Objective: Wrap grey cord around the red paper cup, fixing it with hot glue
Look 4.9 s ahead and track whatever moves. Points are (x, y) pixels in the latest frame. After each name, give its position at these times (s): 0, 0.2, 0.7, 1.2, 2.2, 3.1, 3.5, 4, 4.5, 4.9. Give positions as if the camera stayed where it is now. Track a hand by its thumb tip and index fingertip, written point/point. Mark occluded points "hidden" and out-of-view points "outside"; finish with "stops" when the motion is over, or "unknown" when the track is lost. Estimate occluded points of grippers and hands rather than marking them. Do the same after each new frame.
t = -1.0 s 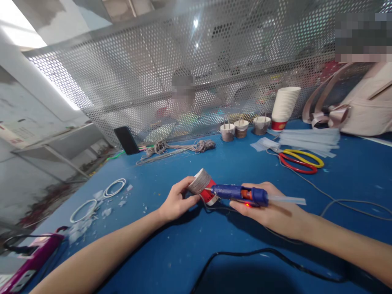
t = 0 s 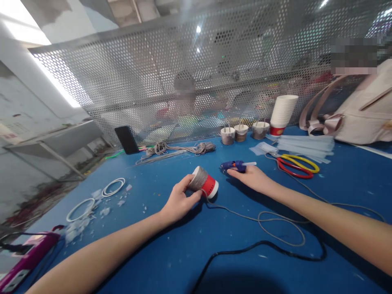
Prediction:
red paper cup partly wrapped in grey cord: (204, 182) (202, 181) (203, 183) (204, 186) (206, 191) (206, 193) (206, 193) (207, 193) (209, 186) (208, 184)
loose strand of grey cord: (258, 220) (258, 220) (321, 210) (261, 224) (320, 209) (272, 234) (269, 232) (265, 228) (259, 222) (261, 224)
left hand: (202, 191)/(203, 184) (200, 190)/(203, 183) (204, 193)/(207, 188) (205, 195)/(208, 189) (205, 197)/(209, 195) stops
right hand: (228, 169)/(228, 172) (240, 169)/(248, 170) (210, 196)/(213, 198) (214, 198)/(214, 194) (215, 195)/(217, 199) (216, 192)/(217, 197) (215, 192)/(217, 196) (216, 191)/(217, 195) (217, 189)/(217, 191) (216, 190)/(215, 193)

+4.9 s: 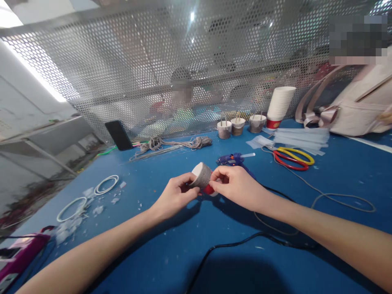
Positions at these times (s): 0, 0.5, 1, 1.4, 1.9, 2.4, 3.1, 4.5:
red paper cup partly wrapped in grey cord: (205, 179) (203, 181) (200, 176) (197, 171) (199, 174) (201, 179) (200, 185) (199, 176)
loose strand of grey cord: (257, 216) (262, 222) (315, 201) (249, 215) (248, 216) (248, 216) (251, 222) (227, 205)
left hand: (198, 190)/(204, 190) (203, 189)/(203, 192) (200, 185)/(199, 187) (196, 180)/(198, 180) (198, 182)/(197, 182) (199, 184)/(199, 187) (201, 188)/(199, 194) (198, 181)/(197, 182)
right hand: (212, 184)/(211, 188) (212, 186)/(212, 190) (209, 194)/(210, 200) (241, 180)/(256, 190) (235, 171)/(245, 173) (236, 183)/(246, 188) (207, 186)/(211, 192) (230, 200)/(233, 210)

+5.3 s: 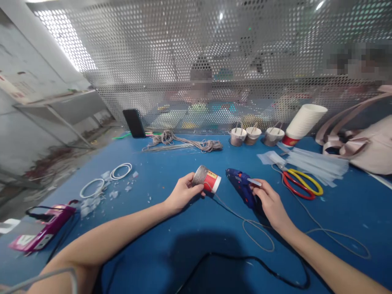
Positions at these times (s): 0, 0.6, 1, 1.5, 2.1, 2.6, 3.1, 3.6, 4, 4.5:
blue hot glue gun: (241, 181) (238, 180) (230, 178) (227, 190) (225, 194) (226, 191) (230, 190) (231, 188) stops
right hand: (254, 187)/(250, 185) (236, 186)/(235, 184) (226, 186)/(230, 187) (224, 196)/(231, 201) (223, 200)/(228, 203) (223, 198)/(230, 201) (227, 196)/(234, 203) (227, 196)/(234, 203) (229, 194)/(237, 202) (229, 196)/(241, 202)

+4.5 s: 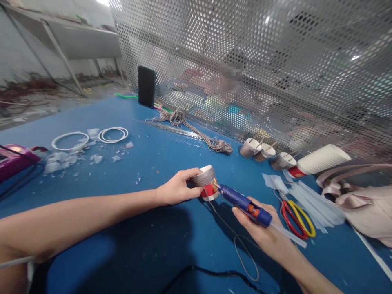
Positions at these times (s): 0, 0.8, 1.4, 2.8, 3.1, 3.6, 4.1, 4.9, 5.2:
red paper cup partly wrapped in grey cord: (208, 183) (208, 179) (214, 175) (214, 179) stops
blue hot glue gun: (245, 206) (254, 201) (256, 203) (254, 205) (249, 208) (254, 204) (253, 207) stops
left hand: (203, 190)/(206, 185) (204, 187)/(206, 183) (211, 181)/(212, 177) (209, 185)/(210, 181) stops
right hand: (234, 209)/(244, 221) (239, 207)/(238, 210) (239, 204)/(241, 210) (237, 205)/(244, 217) (233, 211)/(241, 223) (238, 204)/(247, 217) (236, 207)/(245, 219) stops

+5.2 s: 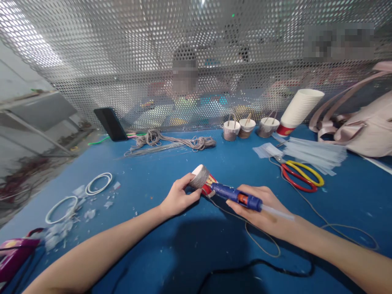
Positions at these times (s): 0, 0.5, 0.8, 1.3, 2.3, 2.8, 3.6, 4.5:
red paper cup partly wrapped in grey cord: (204, 180) (204, 180) (202, 179) (201, 175) (205, 195) stops
blue hot glue gun: (238, 197) (242, 163) (239, 165) stops
loose strand of grey cord: (247, 223) (247, 223) (247, 223) (247, 223) (248, 233) stops
left hand: (200, 189)/(202, 185) (199, 188)/(200, 183) (199, 188)/(199, 183) (198, 187)/(199, 185) (206, 199)/(207, 198) (206, 200)/(206, 200) (203, 199)/(201, 202) (203, 199)/(200, 202)
right hand: (230, 203)/(241, 209) (235, 167)/(236, 176) (237, 169)/(241, 171) (218, 196)/(218, 175) (213, 192)/(214, 196) stops

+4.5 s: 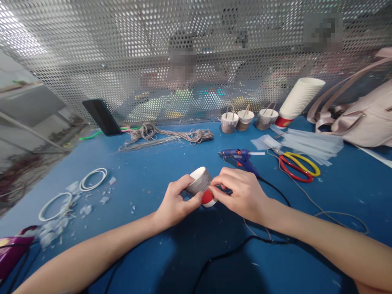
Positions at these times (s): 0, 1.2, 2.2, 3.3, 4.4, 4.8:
red paper cup partly wrapped in grey cord: (203, 186) (206, 182) (201, 172) (204, 180) (204, 189) (204, 189)
loose strand of grey cord: (247, 224) (244, 216) (245, 215) (243, 219) (243, 225) (244, 225)
left hand: (201, 192)/(197, 195) (202, 193)/(202, 190) (199, 184)/(198, 183) (205, 191)/(207, 187) (203, 194)/(205, 189) (206, 197)/(206, 192)
right hand: (212, 184)/(214, 189) (211, 185)/(214, 187) (247, 182)/(243, 180) (215, 187)/(212, 189) (215, 184)/(217, 194) (215, 184)/(216, 194)

